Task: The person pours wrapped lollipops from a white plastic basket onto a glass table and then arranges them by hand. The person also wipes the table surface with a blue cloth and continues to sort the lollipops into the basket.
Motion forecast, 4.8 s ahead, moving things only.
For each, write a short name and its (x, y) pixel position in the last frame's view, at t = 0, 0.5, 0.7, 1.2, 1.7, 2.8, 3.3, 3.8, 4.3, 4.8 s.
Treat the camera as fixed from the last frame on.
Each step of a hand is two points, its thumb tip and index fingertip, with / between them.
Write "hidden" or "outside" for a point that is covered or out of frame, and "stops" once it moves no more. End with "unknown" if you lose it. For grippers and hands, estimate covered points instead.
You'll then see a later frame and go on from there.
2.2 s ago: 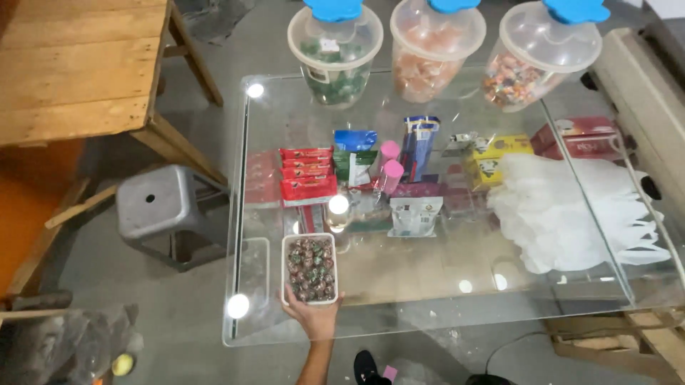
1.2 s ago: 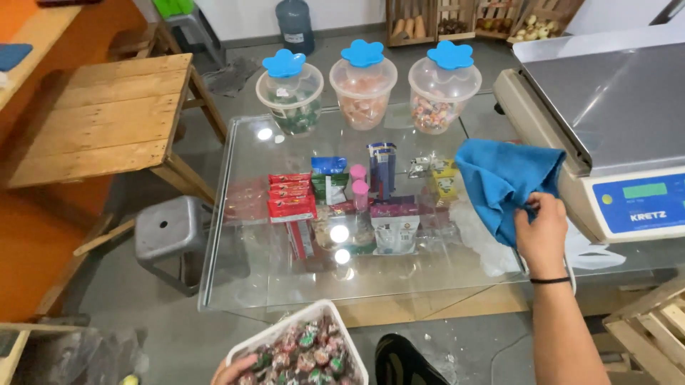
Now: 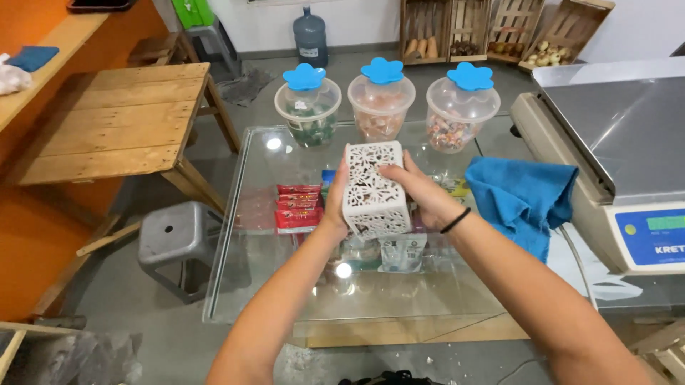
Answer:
white perforated plastic basket: (375, 189) (356, 180) (375, 166) (447, 161) (427, 201) (292, 209) (243, 270) (47, 294) (126, 273) (224, 244)
blue cleaning cloth: (519, 200) (519, 200) (519, 200) (519, 200) (519, 200) (464, 167) (317, 321) (240, 231) (292, 284) (324, 295)
pile of wrapped lollipops: (372, 196) (358, 198) stops
left hand: (350, 158)/(363, 147) (323, 169)/(326, 163) (330, 175)/(325, 162) (354, 174)/(340, 152) (355, 204)/(365, 166) (252, 233)/(260, 177) (247, 340)/(183, 224) (42, 308)/(1, 253) (123, 308)/(76, 244) (215, 293)/(140, 232)
right hand: (368, 162)/(394, 145) (326, 156)/(359, 132) (355, 145)/(378, 124) (477, 125)/(449, 140) (465, 177)/(453, 162) (462, 180)/(469, 147) (270, 295)/(241, 274) (248, 237)/(220, 199) (276, 279)/(247, 272) (290, 272)/(262, 276)

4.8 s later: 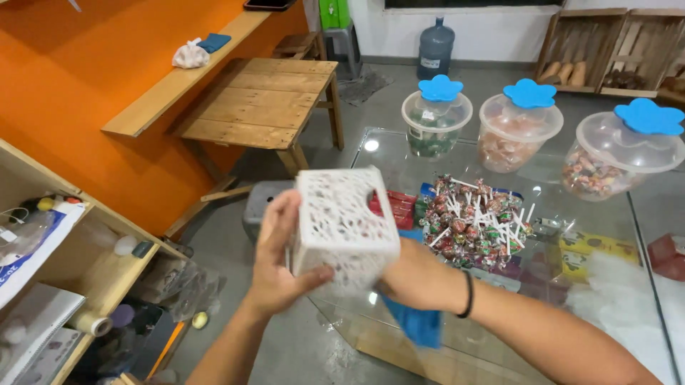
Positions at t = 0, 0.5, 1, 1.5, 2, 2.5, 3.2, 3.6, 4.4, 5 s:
white perforated plastic basket: (345, 227) (330, 195) (297, 197) (266, 245) (274, 205) (376, 185) (416, 233) (419, 251) (425, 260) (427, 261)
blue cleaning cloth: (412, 305) (371, 218) (339, 267) (366, 283) (654, 223) (656, 263) stops
pile of wrapped lollipops: (474, 221) (474, 221) (474, 221) (474, 221) (474, 221) (488, 216) (537, 247) (532, 232) stops
left hand: (325, 267)/(287, 197) (349, 259)/(313, 199) (278, 231)/(221, 195) (155, 129)/(185, 78) (289, 151)/(312, 130) (339, 185)/(366, 174) (375, 237)/(372, 210) (374, 263)/(368, 237) (405, 285)/(390, 240) (404, 280)/(394, 251)
right hand: (382, 271)/(356, 266) (359, 274)/(346, 257) (328, 287)/(302, 286) (356, 264)/(337, 225) (631, 242)/(648, 192) (419, 277)/(414, 231) (509, 287)/(496, 266) (510, 205)/(501, 202) (431, 239)/(427, 232) (424, 251)/(408, 230)

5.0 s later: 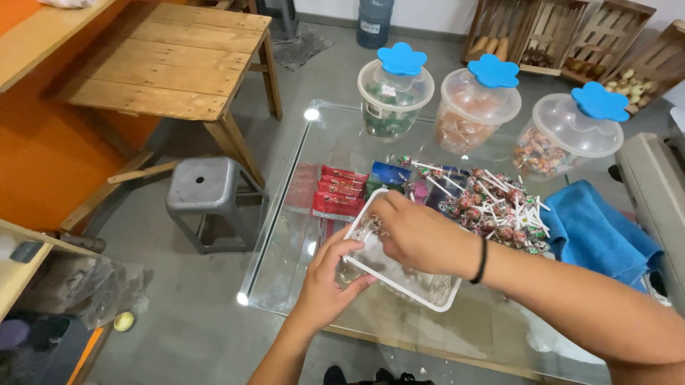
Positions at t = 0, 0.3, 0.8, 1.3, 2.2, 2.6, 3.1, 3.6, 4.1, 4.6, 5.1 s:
white perforated plastic basket: (398, 255) (402, 250) (400, 244) (403, 244) (400, 246) (406, 243) (406, 243) (403, 240) (413, 263) (406, 268) (403, 253)
left hand: (374, 278)/(362, 246) (374, 277)/(364, 245) (368, 274)/(359, 243) (368, 276)/(358, 245) (372, 275)/(360, 243) (371, 274)/(361, 243) (371, 274)/(361, 242) (372, 271)/(357, 240) (368, 276)/(376, 259) (368, 294)/(369, 289) (412, 194)/(397, 192)
right hand: (392, 241)/(375, 219) (393, 253)/(390, 245) (378, 243)/(383, 228) (424, 172)/(411, 148) (405, 246)/(389, 240) (419, 247)/(396, 242) (383, 263)/(383, 255) (372, 255)/(372, 245) (463, 310)/(459, 266) (450, 294)/(446, 266) (461, 268)/(453, 249)

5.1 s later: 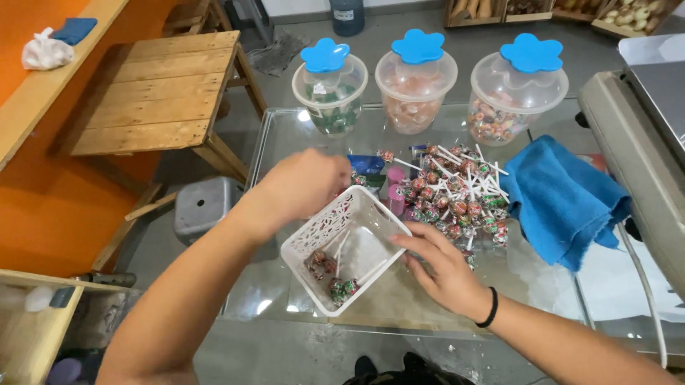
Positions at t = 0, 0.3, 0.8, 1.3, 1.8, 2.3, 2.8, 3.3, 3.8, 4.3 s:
white perforated plastic basket: (346, 250) (341, 256) (340, 256) (338, 255) (340, 257) (341, 256) (339, 255) (352, 266) (356, 262) (358, 264)
left hand: (346, 191)/(336, 191) (376, 188)/(357, 184) (415, 153)/(377, 138) (384, 130)/(390, 115) (358, 257)/(370, 247) (356, 263)/(365, 232) (372, 261)/(363, 247) (425, 180)/(445, 174) (453, 159)/(470, 150) (467, 161)/(482, 158)
right hand: (407, 255)/(393, 238) (405, 264)/(386, 251) (398, 273)/(383, 251) (398, 276)/(383, 252) (397, 279)/(394, 232) (396, 274)/(394, 223) (395, 272)/(392, 218) (399, 272)/(391, 237) stops

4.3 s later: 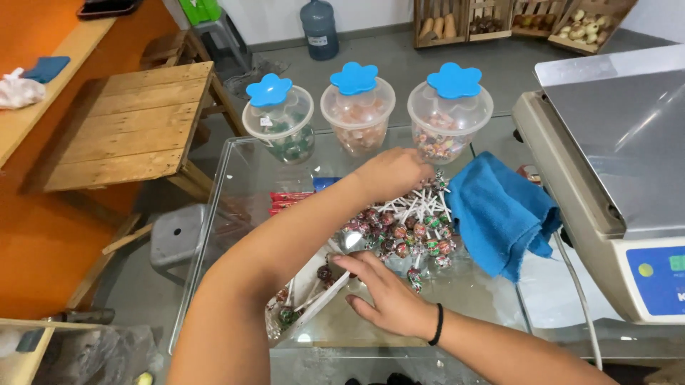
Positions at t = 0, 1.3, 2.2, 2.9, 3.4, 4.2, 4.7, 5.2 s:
white perforated plastic basket: (305, 289) (288, 279) (290, 273) (307, 274) (293, 281) (291, 274) (292, 274) (304, 282)
left hand: (415, 179)/(429, 176) (299, 272)/(311, 248) (306, 262)/(308, 247) (383, 177)/(381, 170) (335, 189)/(367, 170) (316, 279)/(327, 264) (313, 258)/(312, 258) (404, 190)/(415, 183)

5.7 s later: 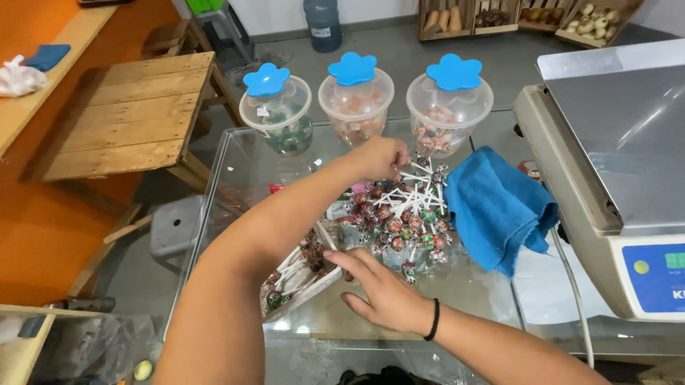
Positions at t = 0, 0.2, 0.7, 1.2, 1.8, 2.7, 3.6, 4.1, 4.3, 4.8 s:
left hand: (393, 177)/(400, 167) (407, 183)/(407, 169) (366, 166)/(380, 160) (284, 255)/(292, 251) (299, 247)/(297, 256) (282, 255)/(282, 249) (278, 251)/(290, 244) (372, 222)/(377, 209) (363, 216)/(365, 204) (368, 220)/(367, 204)

